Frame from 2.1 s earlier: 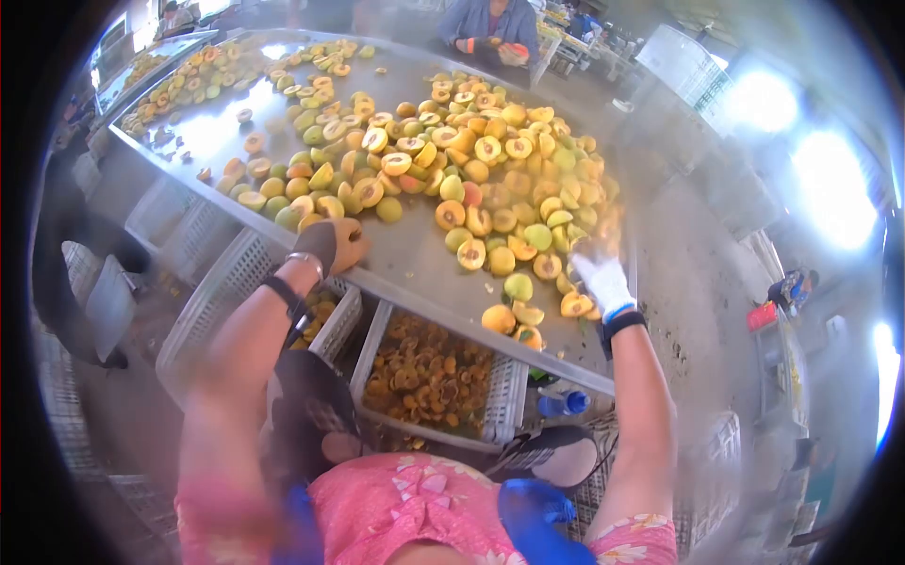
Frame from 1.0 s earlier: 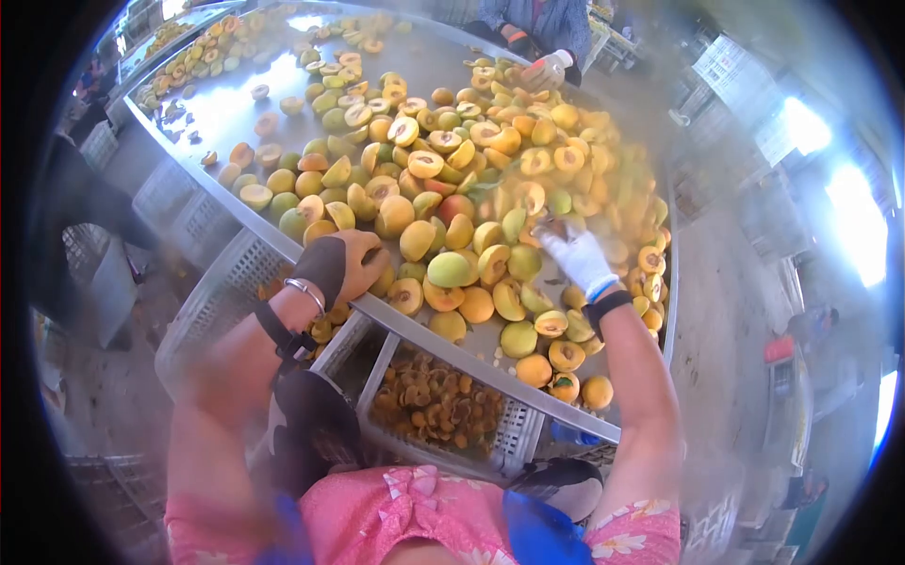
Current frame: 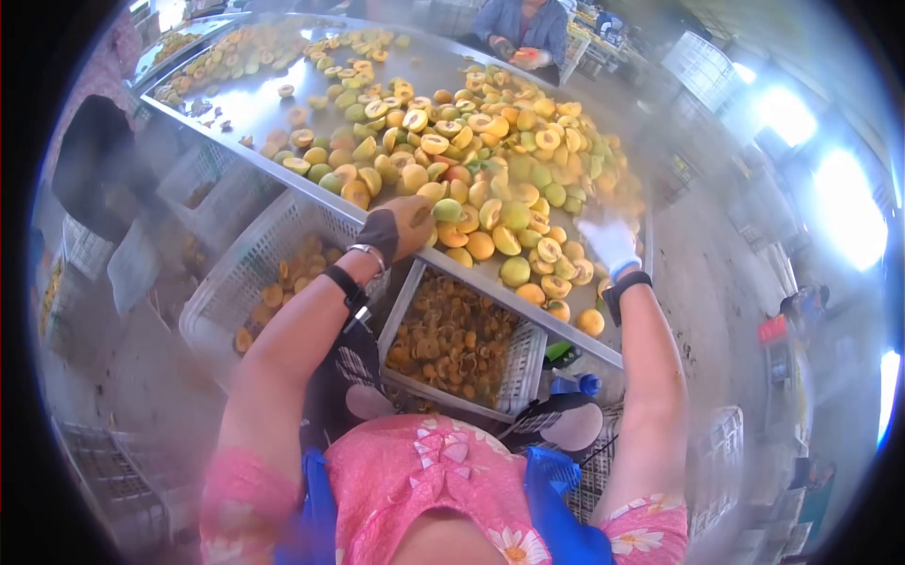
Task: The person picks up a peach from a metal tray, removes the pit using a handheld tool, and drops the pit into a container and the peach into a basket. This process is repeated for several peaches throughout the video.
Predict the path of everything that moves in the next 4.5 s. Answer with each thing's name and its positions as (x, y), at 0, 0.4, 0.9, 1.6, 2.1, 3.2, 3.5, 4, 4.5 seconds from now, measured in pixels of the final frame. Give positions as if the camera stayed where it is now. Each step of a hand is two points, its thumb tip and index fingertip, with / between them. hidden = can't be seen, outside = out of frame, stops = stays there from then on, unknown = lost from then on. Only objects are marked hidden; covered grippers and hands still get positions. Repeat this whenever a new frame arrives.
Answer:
metal pitting tool: hidden hidden hidden hidden (472, 330) (472, 325) (465, 332) (455, 345) (457, 350)
yellow peach half: hidden hidden hidden (498, 280) (454, 305) (464, 316) (463, 315) (464, 328) (465, 331)
left hand: (429, 216)/(426, 209) (434, 209)/(425, 212) (428, 206)/(420, 202) (483, 293)/(492, 266) (434, 293)/(454, 277) (438, 289)/(470, 294) (440, 294)/(462, 292) (456, 290)/(477, 312) (466, 291)/(484, 319)
right hand: (577, 220)/(589, 218) (541, 206)/(547, 196) (521, 200)/(530, 186) (499, 297)/(493, 280) (473, 348)/(471, 344) (464, 349)/(470, 340) (460, 350)/(460, 336) (452, 363)/(448, 355) (468, 356)/(451, 373)

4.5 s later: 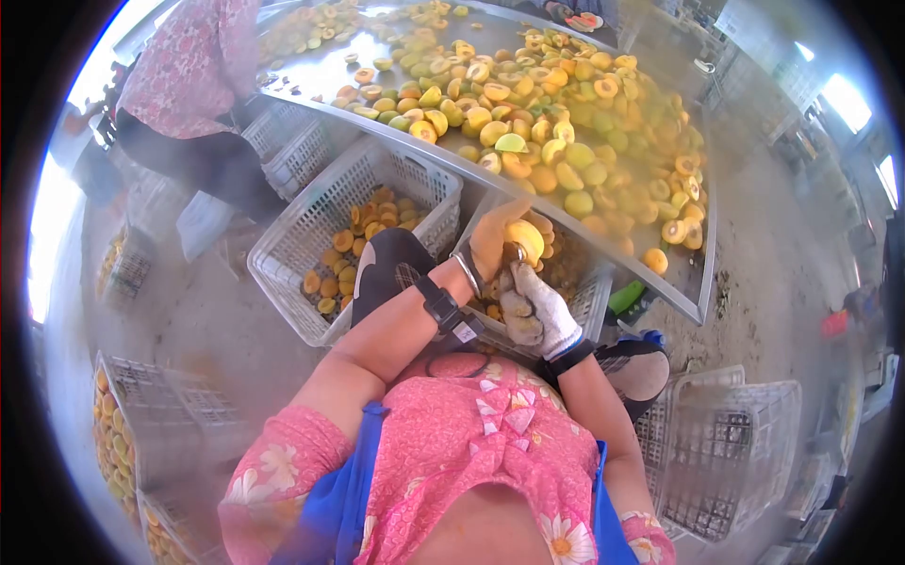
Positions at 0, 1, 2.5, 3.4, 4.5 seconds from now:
metal pitting tool: (515, 260) (549, 263) (519, 231) (510, 254) (514, 267)
yellow peach half: (523, 240) (425, 164) hidden hidden hidden
yellow peach half: hidden hidden (509, 219) (517, 230) (520, 258)
left hand: (524, 199)/(542, 229) (428, 134)/(430, 130) (494, 194)/(514, 192) (505, 191)/(522, 219) (545, 223)/(535, 262)
right hand: (525, 266)/(508, 283) (561, 263)/(540, 269) (515, 249)/(522, 247) (503, 267)/(501, 262) (517, 276)/(502, 295)

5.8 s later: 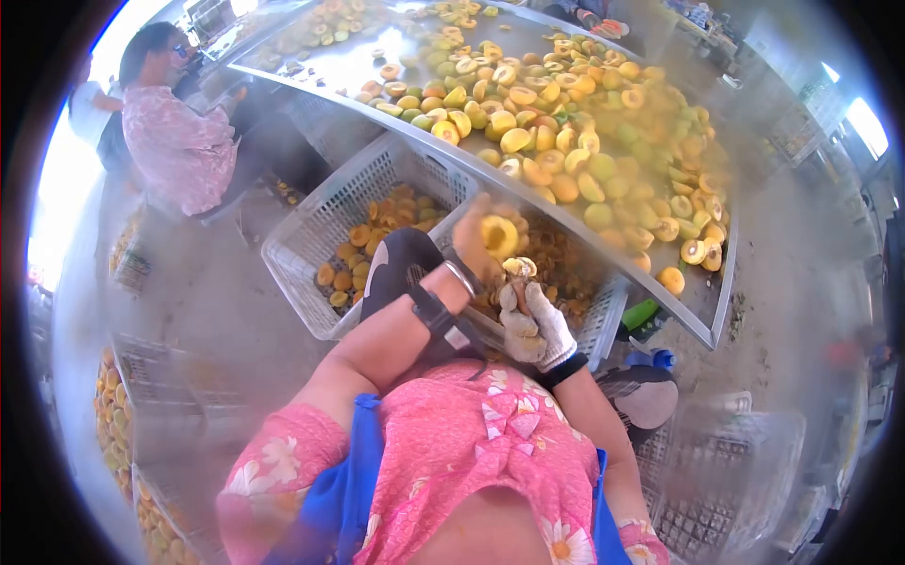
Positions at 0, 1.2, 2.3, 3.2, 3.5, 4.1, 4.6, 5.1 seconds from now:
metal pitting tool: (519, 287) (540, 262) (532, 270) (552, 260) (549, 270) hidden hidden hidden
yellow peach half: hidden (512, 181) (545, 256) (515, 240) (522, 244) (518, 254) hidden hidden
left hand: (485, 191)/(502, 212) (498, 157)/(520, 158) (556, 221)/(560, 254) (516, 235)/(528, 222) (521, 238)/(534, 228) (514, 246)/(528, 246) (475, 152)/(468, 129) (510, 151)/(517, 135)
right hand: (537, 284)/(514, 300) (532, 276)/(534, 275) (535, 277)/(516, 288) (547, 276)/(555, 268) (541, 288)/(549, 273) (559, 281)/(566, 273) (552, 289)/(562, 282) (555, 263)/(562, 256)

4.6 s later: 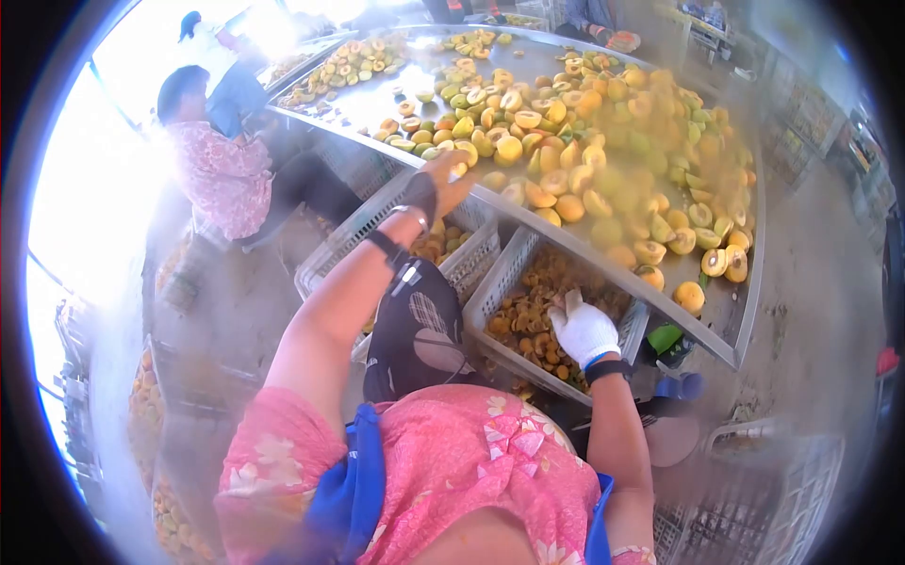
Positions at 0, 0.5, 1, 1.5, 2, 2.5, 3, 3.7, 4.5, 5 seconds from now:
metal pitting tool: hidden hidden (558, 258) (550, 269) (537, 297) (560, 278) (600, 248) (582, 257) (542, 273) (546, 272)
yellow peach half: hidden (510, 147) (543, 241) (549, 255) (540, 269) hidden hidden (530, 292) stops
yellow peach half: hidden hidden hidden hidden hidden hidden (575, 222) (553, 260) (540, 258) (544, 259)
left hand: (470, 179)/(464, 157) (508, 175)/(516, 159) (530, 214)/(553, 216) (544, 224)/(563, 242) (546, 221)/(555, 255) (534, 205)/(538, 189) (560, 234)/(576, 209) (532, 289)/(535, 236) (526, 243)/(548, 241) (529, 244)/(551, 242)
right hand: (556, 311)/(568, 304) (550, 284)/(560, 276) (556, 272)/(557, 274) (548, 287)/(548, 281) (550, 297)/(530, 321) (573, 283)/(550, 300) (601, 259)/(583, 266) (571, 274)/(578, 257) (540, 293)/(546, 289) (540, 292)/(544, 290)

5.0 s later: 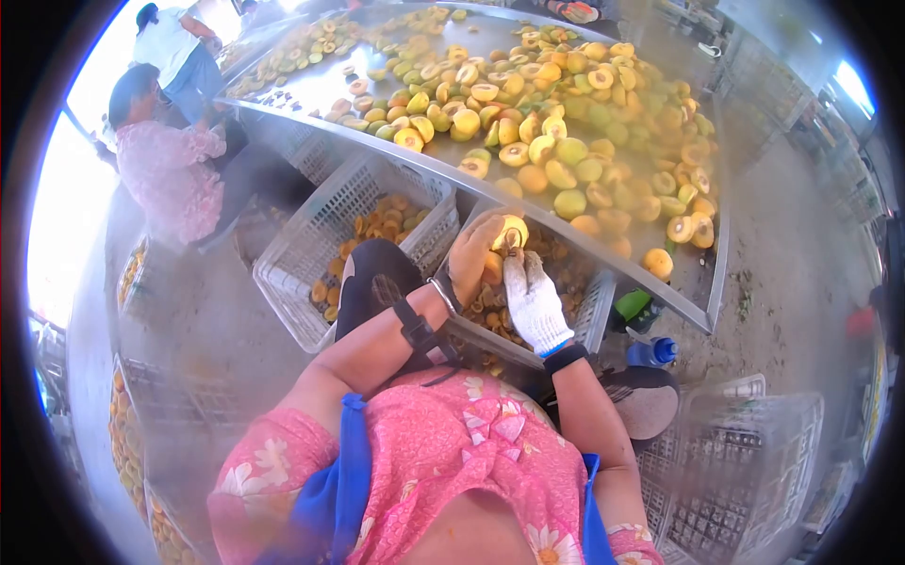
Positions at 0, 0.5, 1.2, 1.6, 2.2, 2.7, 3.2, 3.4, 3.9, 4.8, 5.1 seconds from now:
metal pitting tool: (513, 244) (505, 265) (503, 279) (511, 278) (517, 260) (533, 231) (536, 239) (535, 241) (518, 253) (508, 271) (513, 271)
yellow peach half: (491, 267) (475, 270) (480, 275) (459, 243) hidden hidden hidden hidden hidden hidden hidden
yellow peach half: (511, 232) (508, 247) (518, 264) (466, 212) hidden hidden hidden hidden hidden hidden hidden
yellow peach half: hidden hidden hidden hidden (476, 162) (501, 164) (527, 227) (531, 228) (525, 240) (511, 254) (411, 219)
left hand: (495, 218)/(516, 214) (503, 226)/(517, 237) (520, 246)/(531, 254) (442, 188)/(475, 200) (479, 171)/(461, 150) (510, 156)/(512, 150) (520, 199)/(535, 204) (524, 209)/(540, 208) (520, 185)/(539, 226) (509, 198)/(521, 239) (412, 160)/(420, 162)
right hand: (509, 265)/(512, 264) (501, 280)/(493, 276) (520, 279)/(501, 302) (530, 274)/(505, 292) (530, 260)/(507, 276) (534, 245)/(523, 257) (533, 255)/(536, 252) (532, 256)/(531, 256) (519, 267)/(512, 262) (519, 274)/(501, 297) (523, 280)/(505, 300)

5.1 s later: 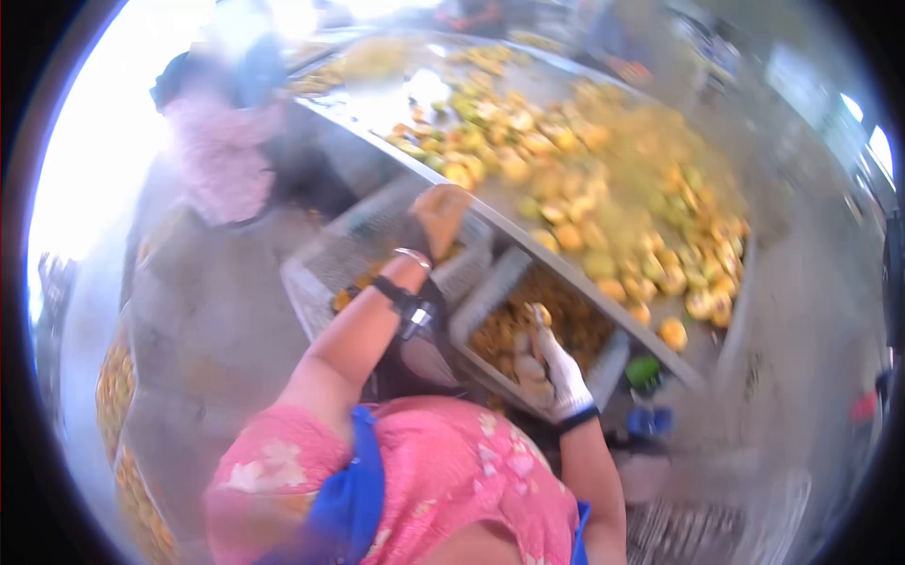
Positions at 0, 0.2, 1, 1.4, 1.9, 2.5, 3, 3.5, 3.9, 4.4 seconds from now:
metal pitting tool: (536, 321) (525, 329) (544, 302) (556, 285) (556, 288) (548, 308) (536, 322) (577, 308) (595, 307) (584, 289)
yellow peach half: (449, 254) (413, 234) hidden hidden hidden hidden hidden hidden hidden hidden
yellow peach half: hidden hidden hidden (546, 251) (558, 276) (560, 292) (539, 279) (551, 242) (596, 235) hidden
left hand: (461, 198)/(468, 201) (510, 199)/(504, 188) (530, 186)/(537, 183) (527, 227)/(554, 226) (550, 251)/(571, 258) (562, 250)/(570, 288) (524, 232)/(553, 260) (578, 216)/(565, 200) (602, 242)/(589, 211) (559, 223)/(577, 224)
right hand: (544, 330)/(523, 347) (529, 334)/(525, 344) (527, 325)/(533, 328) (548, 305)/(555, 300) (551, 306)/(554, 300) (545, 316)/(534, 317) (556, 322)/(526, 339) (594, 309)/(563, 317) (609, 309)/(575, 315) (576, 304)/(573, 296)

